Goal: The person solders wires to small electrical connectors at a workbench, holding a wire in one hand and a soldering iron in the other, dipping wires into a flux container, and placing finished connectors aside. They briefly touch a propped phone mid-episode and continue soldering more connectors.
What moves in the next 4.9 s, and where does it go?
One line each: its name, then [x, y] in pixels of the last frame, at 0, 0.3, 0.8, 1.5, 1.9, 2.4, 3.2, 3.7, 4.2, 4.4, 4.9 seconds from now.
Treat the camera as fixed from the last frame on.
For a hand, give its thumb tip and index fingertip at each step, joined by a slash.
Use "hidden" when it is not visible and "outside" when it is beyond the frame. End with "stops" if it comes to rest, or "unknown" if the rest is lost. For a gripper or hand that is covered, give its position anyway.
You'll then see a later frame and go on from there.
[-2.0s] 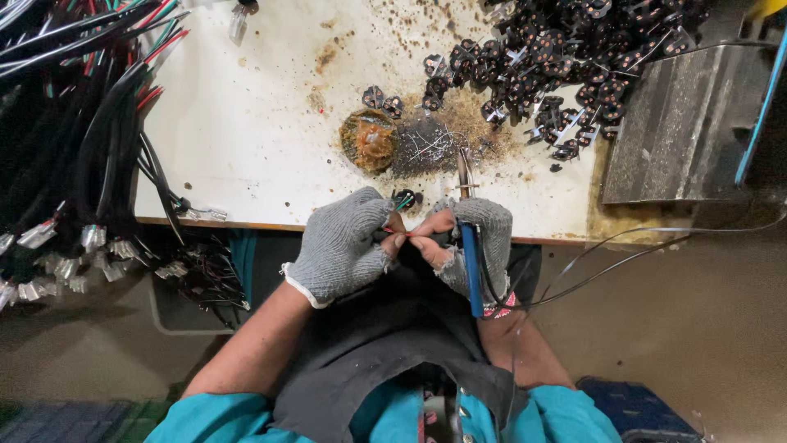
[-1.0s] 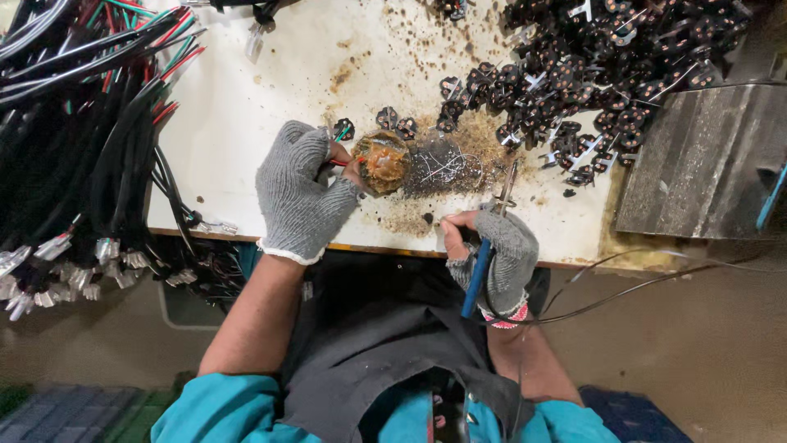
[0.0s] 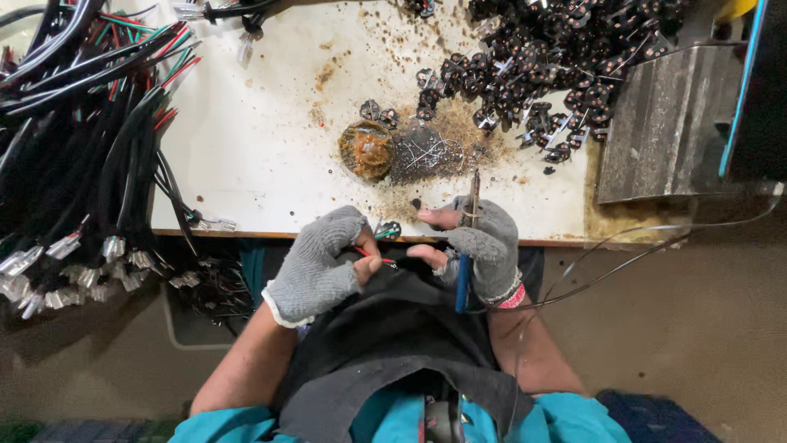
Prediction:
blue-handled soldering iron: [467, 246] [478, 246] [470, 248] [437, 238] [435, 240] [431, 241] [449, 282] [447, 291] stops
black cable with colored wires and round connector: [373, 244] [408, 248] [406, 249] [391, 219] stops
left hand: [374, 268]/[365, 261] [411, 271]/[403, 262] [410, 272]/[402, 263] [390, 228]/[382, 222] [392, 226]/[381, 220] [389, 225]/[379, 214] [388, 222]/[377, 219] stops
right hand: [411, 246]/[429, 229] [421, 243]/[438, 230] [416, 241]/[426, 229] [406, 228]/[409, 210] [401, 234]/[407, 209] [398, 229]/[403, 213] [425, 264]/[421, 250] [429, 267]/[422, 260] [430, 269]/[424, 257] [430, 265]/[436, 263] [428, 266]/[429, 265]

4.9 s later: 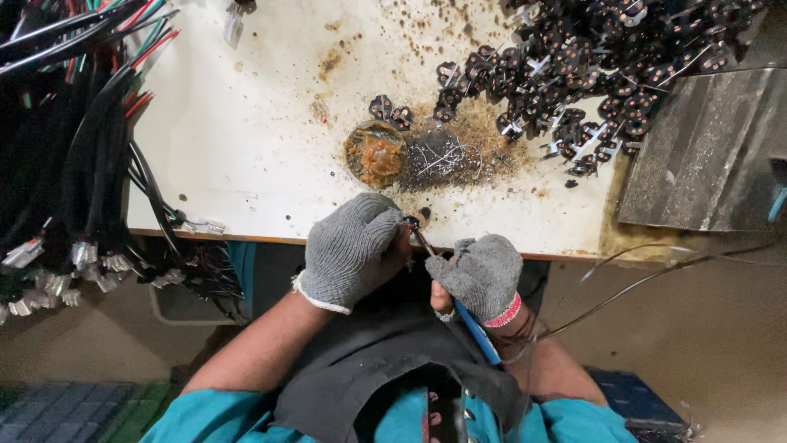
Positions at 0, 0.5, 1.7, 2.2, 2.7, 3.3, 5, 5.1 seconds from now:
blue-handled soldering iron: [457, 299] [469, 301] [584, 205] [574, 193] [513, 237] [464, 235] [459, 245] [459, 253]
black cable with colored wires and round connector: [406, 225] [405, 225] [408, 225] [408, 225] [409, 224] [407, 225] hidden outside
small round black connector: hidden hidden [566, 136] [538, 155] [465, 210] [428, 212] [423, 218] [422, 219]
right hand: [437, 271]/[438, 271] [444, 277]/[436, 266] [564, 170]/[586, 154] [543, 159]/[552, 155] [478, 216]/[483, 211] [433, 213]/[440, 203] [440, 227]/[426, 205] [433, 234]/[428, 215]

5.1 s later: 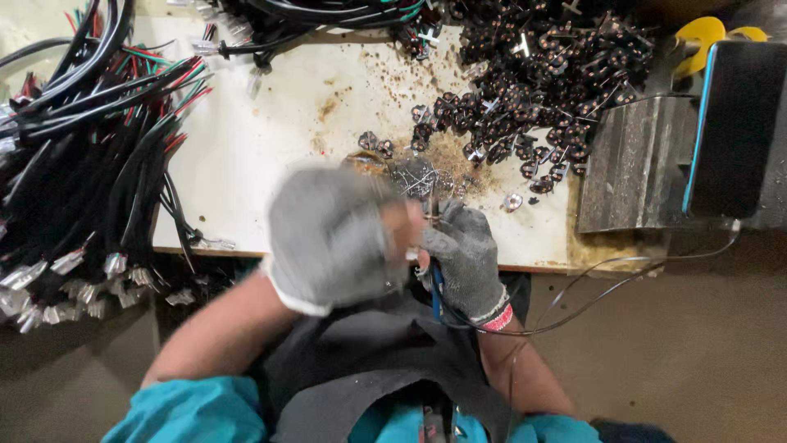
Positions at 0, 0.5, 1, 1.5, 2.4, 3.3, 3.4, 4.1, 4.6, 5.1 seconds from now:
blue-handled soldering iron: [437, 261] [438, 262] [436, 260] [436, 258] [458, 293] [454, 299] [454, 299] [448, 306] [460, 284] [455, 281]
black cable with red, green and black wires: hidden [158, 156] [153, 152] [155, 153] [386, 292] [376, 300] [376, 299] [385, 290] [379, 302] [372, 286]
left hand: [397, 202]/[388, 203] [203, 209]/[166, 199] [191, 203]/[151, 187] [137, 207]/[124, 196] [398, 309]/[394, 289] [385, 308]/[378, 298] [386, 306]/[378, 296] [382, 300]/[386, 287] [387, 343]/[389, 308] [387, 292]/[379, 282]
right hand: [413, 246]/[408, 229] [398, 253]/[413, 243] [398, 257]/[414, 238] [397, 256]/[413, 236] [397, 296]/[408, 291] [399, 299]/[405, 292] [400, 298]/[404, 291] [395, 290]/[417, 292] [401, 291]/[410, 283] [394, 288]/[405, 280]

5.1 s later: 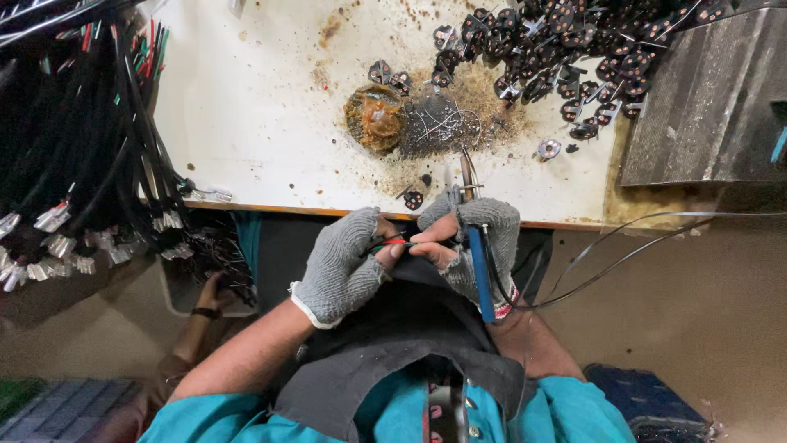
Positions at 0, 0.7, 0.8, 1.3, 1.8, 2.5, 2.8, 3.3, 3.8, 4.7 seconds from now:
blue-handled soldering iron: [477, 240] [467, 253] [481, 232] [464, 214] [452, 223] [473, 244] [473, 264] [470, 271] stops
black cable with red, green and black wires: [384, 245] [387, 248] [347, 210] [318, 130] [319, 127] [383, 211] [390, 209] stops
left hand: [400, 251]/[391, 240] [389, 241]/[381, 236] [365, 209]/[354, 208] [346, 144]/[330, 140] [346, 140]/[331, 136] [393, 212]/[388, 209] [396, 212]/[387, 208] [399, 220]/[388, 207] stops
right hand: [408, 247]/[421, 238] [415, 238]/[438, 240] [430, 216]/[450, 212] [421, 199]/[443, 200] [410, 219]/[429, 209] [435, 263]/[453, 212] [440, 255]/[450, 237] [436, 246]/[445, 243] [440, 251]/[438, 250] [446, 245]/[437, 243]

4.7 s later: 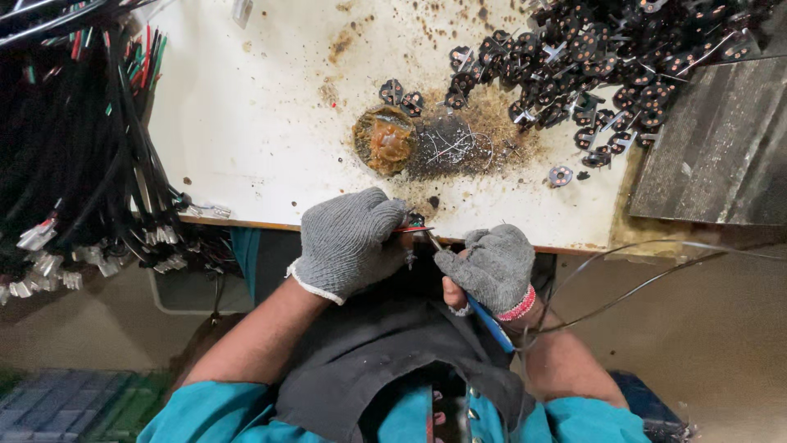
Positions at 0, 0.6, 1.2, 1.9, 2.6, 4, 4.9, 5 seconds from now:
blue-handled soldering iron: [470, 295] [467, 294] [487, 247] [483, 239] [499, 239] [492, 261] [483, 234] [483, 233]
black cable with red, green and black wires: [398, 229] [401, 228] [400, 226] [407, 229] [406, 223] [360, 213] [317, 130] [318, 130]
small round black connector: [414, 221] [414, 221] [416, 220] [415, 220] [419, 205] [366, 186] [333, 94] [335, 94]
left hand: [407, 240]/[395, 226] [407, 239]/[395, 226] [408, 237]/[393, 223] [407, 239]/[395, 226] [418, 248]/[416, 241] [389, 221]/[367, 229] [349, 153]/[338, 149] [352, 151]/[340, 148]
right hand: [447, 262]/[439, 261] [444, 267]/[441, 267] [460, 246]/[472, 203] [427, 230]/[438, 225] [438, 251]/[449, 229] [440, 238]/[445, 235] [438, 209]/[456, 208] [438, 207]/[453, 207]

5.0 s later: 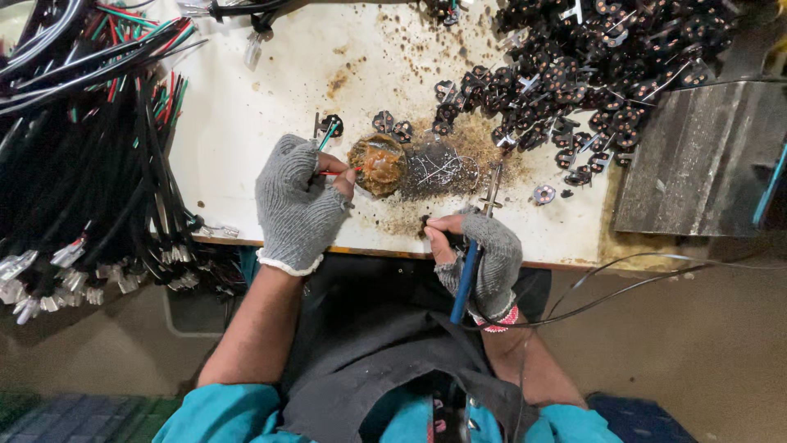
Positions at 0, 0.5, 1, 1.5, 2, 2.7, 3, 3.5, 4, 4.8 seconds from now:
blue-handled soldering iron: [473, 250] [469, 250] [474, 266] [441, 262] [448, 258] [444, 259] [443, 259] [462, 300] [460, 307] [456, 307]
black cable with red, green and black wires: [318, 158] [316, 159] [379, 264] [387, 249] [388, 239] [391, 240] stops
small round black connector: [332, 126] [327, 128] [406, 243] [401, 241] [402, 231] stops
left hand: [349, 176]/[338, 173] [351, 173]/[335, 176] [393, 289]/[386, 285] [391, 261]/[384, 255] [392, 249]/[387, 238] [395, 242]/[388, 232] [395, 239]/[387, 229] [398, 237]/[389, 234] stops
right hand: [430, 226]/[444, 226] [430, 224]/[438, 221] [409, 265]/[433, 245] [413, 248]/[409, 235] [409, 251]/[416, 237] [409, 247]/[419, 244] [409, 249]/[418, 238] [427, 284]/[435, 268] [439, 291]/[434, 270] [435, 279]/[438, 275]

